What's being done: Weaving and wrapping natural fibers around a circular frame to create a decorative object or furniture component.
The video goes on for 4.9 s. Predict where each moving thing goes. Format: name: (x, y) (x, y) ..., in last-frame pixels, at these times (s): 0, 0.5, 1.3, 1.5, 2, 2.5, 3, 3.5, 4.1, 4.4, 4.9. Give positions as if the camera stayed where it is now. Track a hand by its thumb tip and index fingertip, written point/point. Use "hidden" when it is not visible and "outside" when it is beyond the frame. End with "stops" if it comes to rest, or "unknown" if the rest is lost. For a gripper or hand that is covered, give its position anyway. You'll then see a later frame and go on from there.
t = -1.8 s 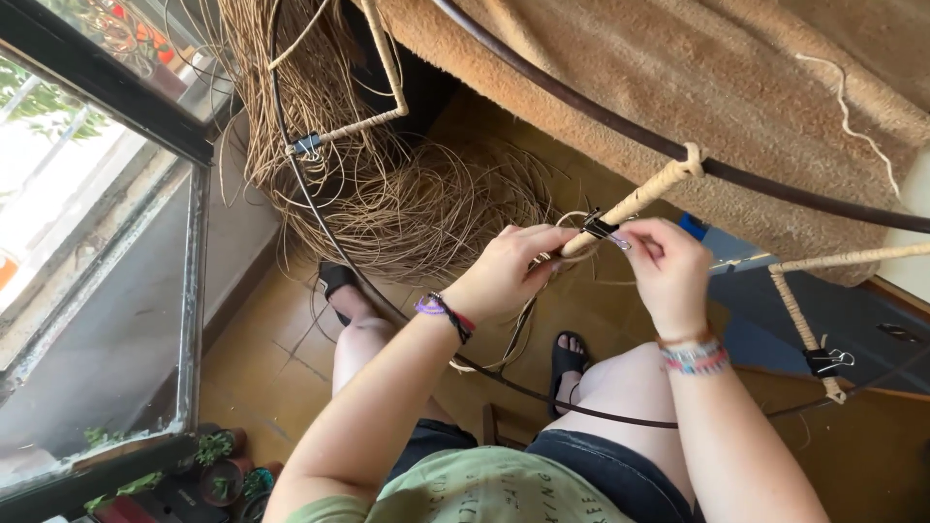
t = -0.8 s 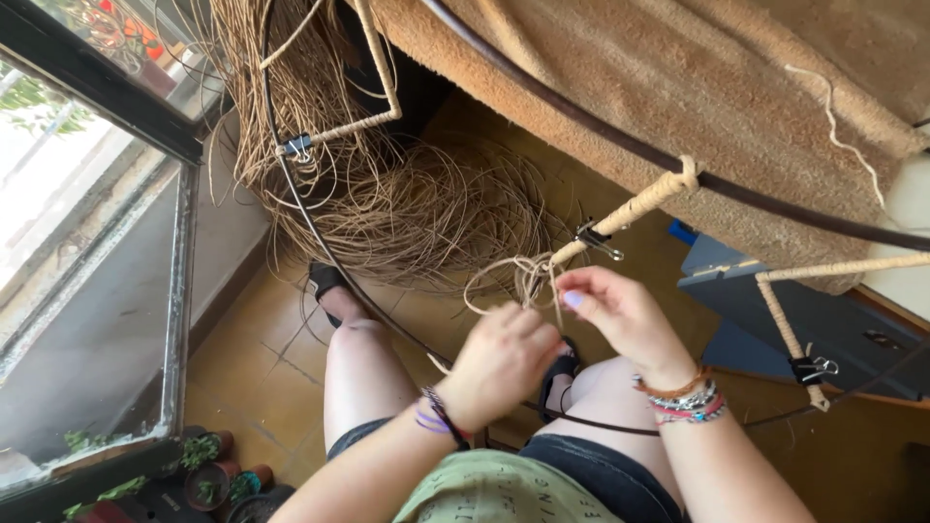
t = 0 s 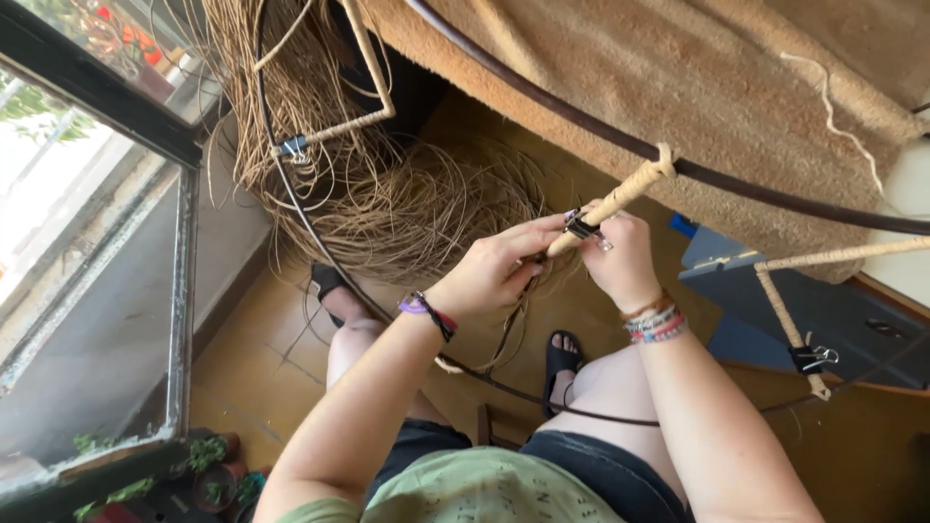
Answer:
black binder clip: (580, 225) (581, 234) (561, 258) (548, 258) stops
long pale fiber strand: (511, 320) (514, 309) (514, 323) (513, 321) (511, 307) (505, 326) (554, 335) (527, 292) (559, 319) (562, 316) (548, 377)
left hand: (540, 262)/(572, 238) (549, 267)/(532, 261) (540, 274)/(521, 270) (542, 274)/(519, 271) (489, 387)/(473, 373) (538, 384)/(521, 378) (476, 305)/(464, 311) (516, 306)/(513, 303) (522, 349)/(540, 334) (491, 362)/(549, 319) (542, 340)/(543, 334)
right hand: (570, 227)/(574, 217) (597, 261)/(600, 212) (574, 264)/(578, 251) (562, 262)/(565, 248) (593, 330)/(584, 310) (531, 402)/(526, 341) (648, 310)/(631, 350) (576, 361)/(565, 320) (587, 354)/(597, 303) (616, 347)/(613, 302) (587, 363)/(574, 314)

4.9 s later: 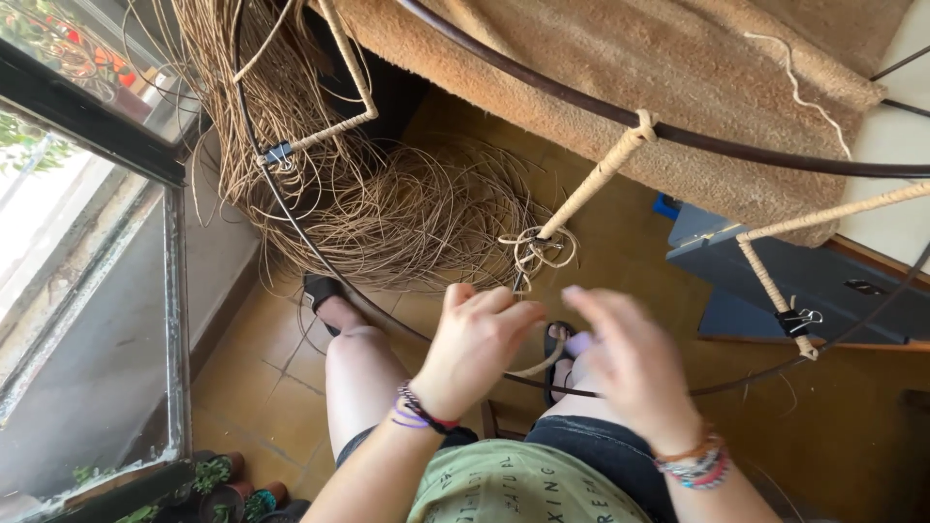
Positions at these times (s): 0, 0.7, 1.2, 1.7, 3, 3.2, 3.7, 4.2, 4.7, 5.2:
long pale fiber strand: (549, 356) (565, 278) (538, 304) (549, 278) (571, 273) (530, 255) (578, 273) (573, 285) (556, 338) (557, 330)
left hand: (541, 321)/(541, 315) (518, 291)/(512, 301) (501, 329)/(494, 331) (454, 291)/(452, 293) (515, 268)/(499, 244) (509, 267)/(506, 232) (500, 321)/(505, 325) (507, 289)/(496, 294) (553, 294)/(549, 296) (573, 309)/(567, 308)
right hand: (586, 340)/(570, 293) (610, 305)/(602, 296) (612, 327)/(594, 286) (604, 305)/(601, 290) (611, 320)/(608, 269) (570, 328)/(562, 295) (578, 318)/(575, 307) (616, 301)/(601, 286) (589, 309)/(589, 262) (568, 312)/(562, 296)

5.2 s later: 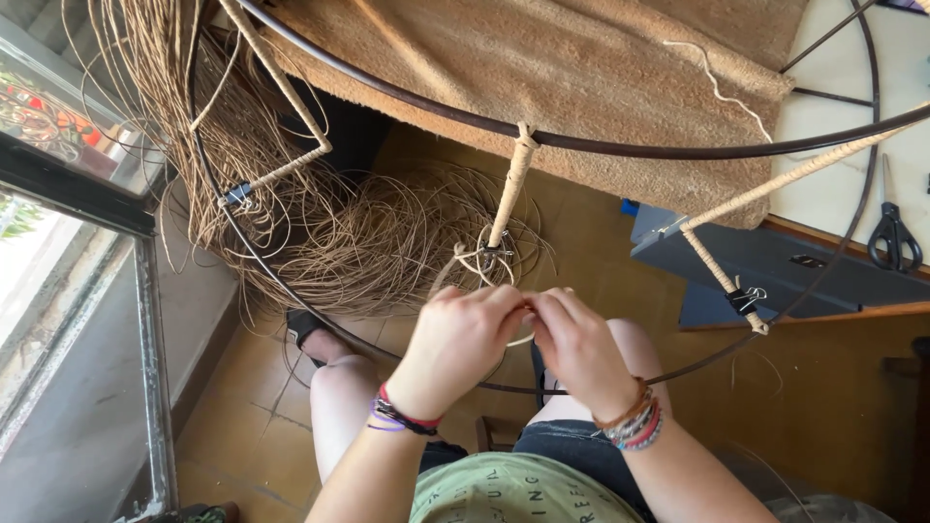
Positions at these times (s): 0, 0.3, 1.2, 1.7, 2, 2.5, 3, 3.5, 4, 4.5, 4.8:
long pale fiber strand: (516, 334) (530, 333) (539, 269) (510, 285) (523, 364) (519, 295) (531, 328) (468, 287) (459, 290) (532, 289) (479, 256)
left hand: (525, 312)/(520, 312) (471, 279)/(473, 291) (437, 290)/(420, 311) (452, 284)/(438, 293) (515, 312)/(502, 318) (482, 298)/(469, 308) (441, 307)/(450, 298) (494, 344)/(482, 344) (528, 328)/(523, 325) (507, 320)/(504, 328) (504, 307)/(501, 310)
right hand: (527, 316)/(519, 302) (570, 295)/(570, 263) (557, 309)/(554, 318) (572, 304)/(561, 295) (536, 328)/(524, 302) (575, 296)/(563, 286) (583, 304)/(578, 263) (490, 368)/(479, 303) (518, 337)/(506, 305) (526, 331)/(510, 315) (536, 320)/(531, 276)

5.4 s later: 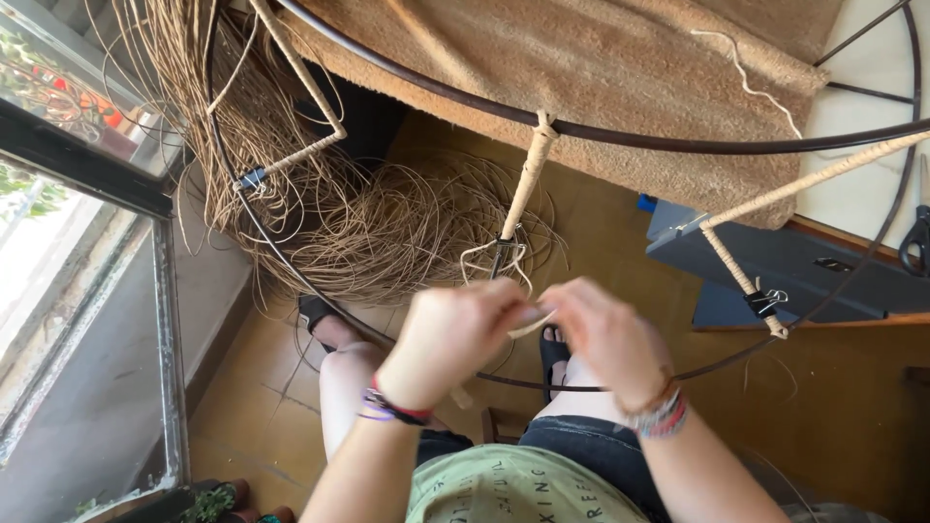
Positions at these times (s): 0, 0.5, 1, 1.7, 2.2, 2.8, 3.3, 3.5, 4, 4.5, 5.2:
black binder clip: (506, 243) (506, 243) (506, 243) (513, 228) stops
long pale fiber strand: (523, 323) (541, 301) (479, 252) (497, 257) (524, 320) (499, 259) (482, 260) (483, 288) (461, 265) (456, 341) (503, 317)
left hand: (524, 309)/(517, 310) (504, 314)/(505, 315) (488, 259)/(487, 226) (483, 268)/(490, 262) (490, 348)/(482, 348) (503, 256)/(518, 219) (498, 315)/(494, 315) (517, 345)/(504, 348) (434, 285)/(421, 293) (502, 277)/(496, 247) (508, 310)/(496, 302)
right hand: (548, 314)/(542, 302) (582, 287)/(578, 285) (532, 269)/(534, 219) (516, 237)/(524, 213) (514, 263)/(500, 250) (536, 209)/(536, 209) (520, 268)/(515, 265) (509, 269)/(497, 248) (511, 252)/(504, 251) stops

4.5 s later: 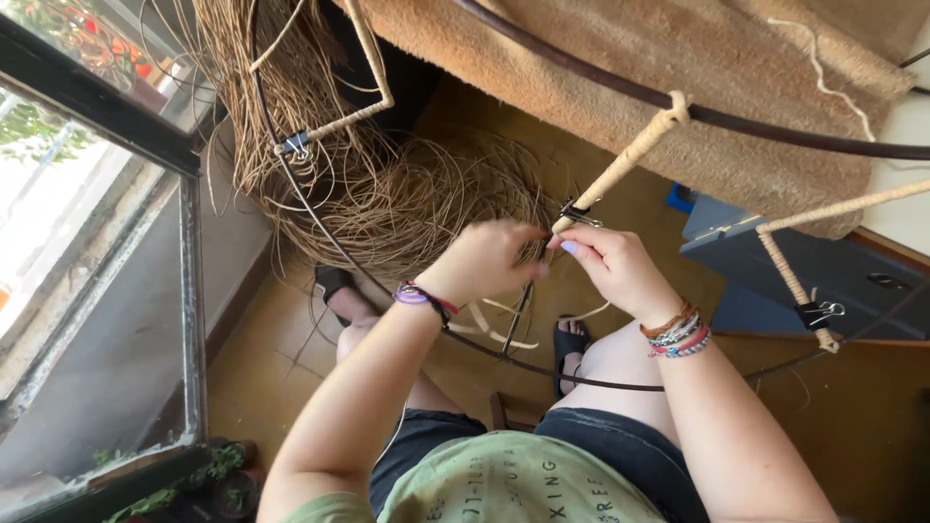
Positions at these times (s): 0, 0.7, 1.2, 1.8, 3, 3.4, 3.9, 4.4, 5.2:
long pale fiber strand: (494, 327) (548, 307) (509, 319) (489, 266) (521, 294) (561, 288) (481, 249) (542, 283) (512, 317)
left hand: (548, 265)/(541, 234) (556, 301)/(545, 291) (545, 234)/(568, 209) (578, 385)/(552, 381) (548, 230)/(548, 215) (572, 344)/(565, 346) (364, 168)/(348, 216) (548, 234)/(564, 200) (483, 309)/(465, 320)
right hand: (563, 243)/(554, 238) (566, 244)/(555, 238) (569, 182)/(570, 187) (564, 249)/(545, 238) (546, 185)/(553, 185) (560, 260)/(537, 241) (565, 241)/(551, 240) (566, 193)/(569, 195) (562, 241)/(550, 238)

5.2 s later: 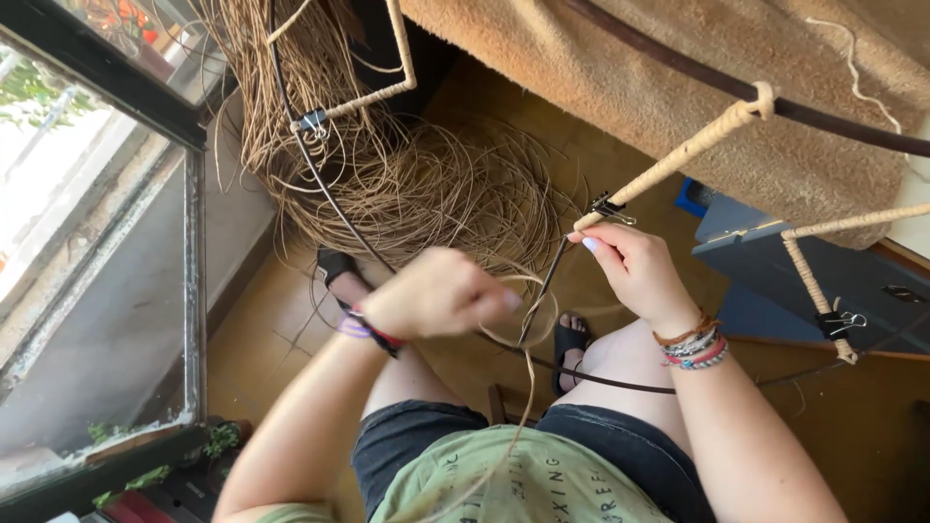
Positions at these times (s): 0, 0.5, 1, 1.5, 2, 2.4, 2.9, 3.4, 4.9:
long pale fiber strand: (532, 312) (518, 263) (553, 270) (554, 294) (541, 289) (536, 263) (533, 281) (541, 305) (554, 292)
left hand: (506, 304)/(485, 314) (478, 178)/(467, 180) (539, 255)/(528, 268) (562, 262)/(577, 258) (570, 230)/(572, 222) (575, 321)/(572, 328) (452, 241)/(457, 170) (576, 260)/(584, 217) (569, 239)/(588, 205)
right hand: (585, 238)/(572, 233) (587, 235)/(575, 232) (587, 235)/(574, 232) (588, 239)/(576, 234) (561, 173)/(566, 188) (582, 264)/(558, 244) (588, 238)/(575, 235) stops

